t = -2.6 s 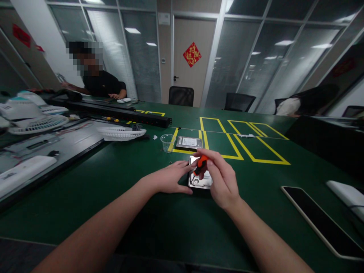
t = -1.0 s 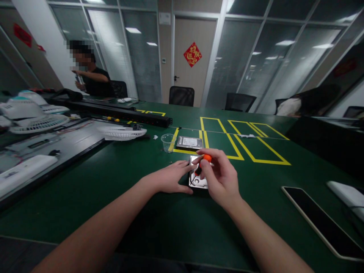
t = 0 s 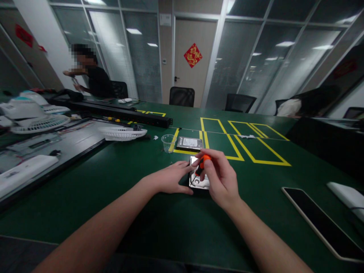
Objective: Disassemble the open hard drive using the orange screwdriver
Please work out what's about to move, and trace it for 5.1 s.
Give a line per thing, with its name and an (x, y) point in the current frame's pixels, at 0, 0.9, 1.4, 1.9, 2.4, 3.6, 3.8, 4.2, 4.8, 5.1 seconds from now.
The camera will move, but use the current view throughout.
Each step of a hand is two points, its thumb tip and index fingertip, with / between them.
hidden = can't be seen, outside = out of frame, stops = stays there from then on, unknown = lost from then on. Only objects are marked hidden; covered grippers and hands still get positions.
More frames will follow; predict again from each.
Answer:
right hand: (203, 162)/(198, 153) (204, 161)/(195, 153) (202, 163)/(195, 153) (196, 164)/(198, 156) (197, 163)/(198, 155) (203, 162)/(196, 153) (198, 162)/(198, 155) (206, 161)/(196, 152) (202, 163)/(196, 154) (201, 161)/(198, 155)

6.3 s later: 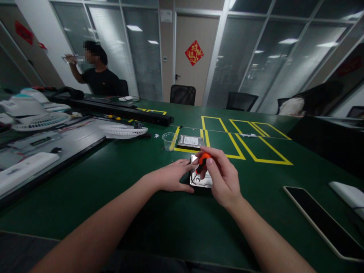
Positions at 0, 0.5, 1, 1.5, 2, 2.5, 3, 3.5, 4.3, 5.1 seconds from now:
right hand: (206, 160)/(198, 150) (199, 162)/(198, 150) (196, 162)/(200, 154) (203, 160)/(198, 152) (205, 160)/(197, 153) (197, 161)/(200, 154) (206, 159)/(198, 151) (201, 162)/(197, 156) stops

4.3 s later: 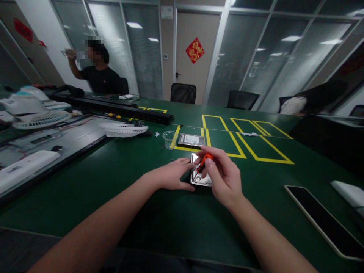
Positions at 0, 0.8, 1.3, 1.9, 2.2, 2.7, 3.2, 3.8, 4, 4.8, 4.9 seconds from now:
right hand: (204, 161)/(197, 149) (204, 159)/(198, 150) (199, 160)/(200, 152) (201, 160)/(197, 151) (199, 161)/(196, 152) (196, 163)/(193, 152) (197, 163)/(194, 153) (199, 161)/(194, 150) stops

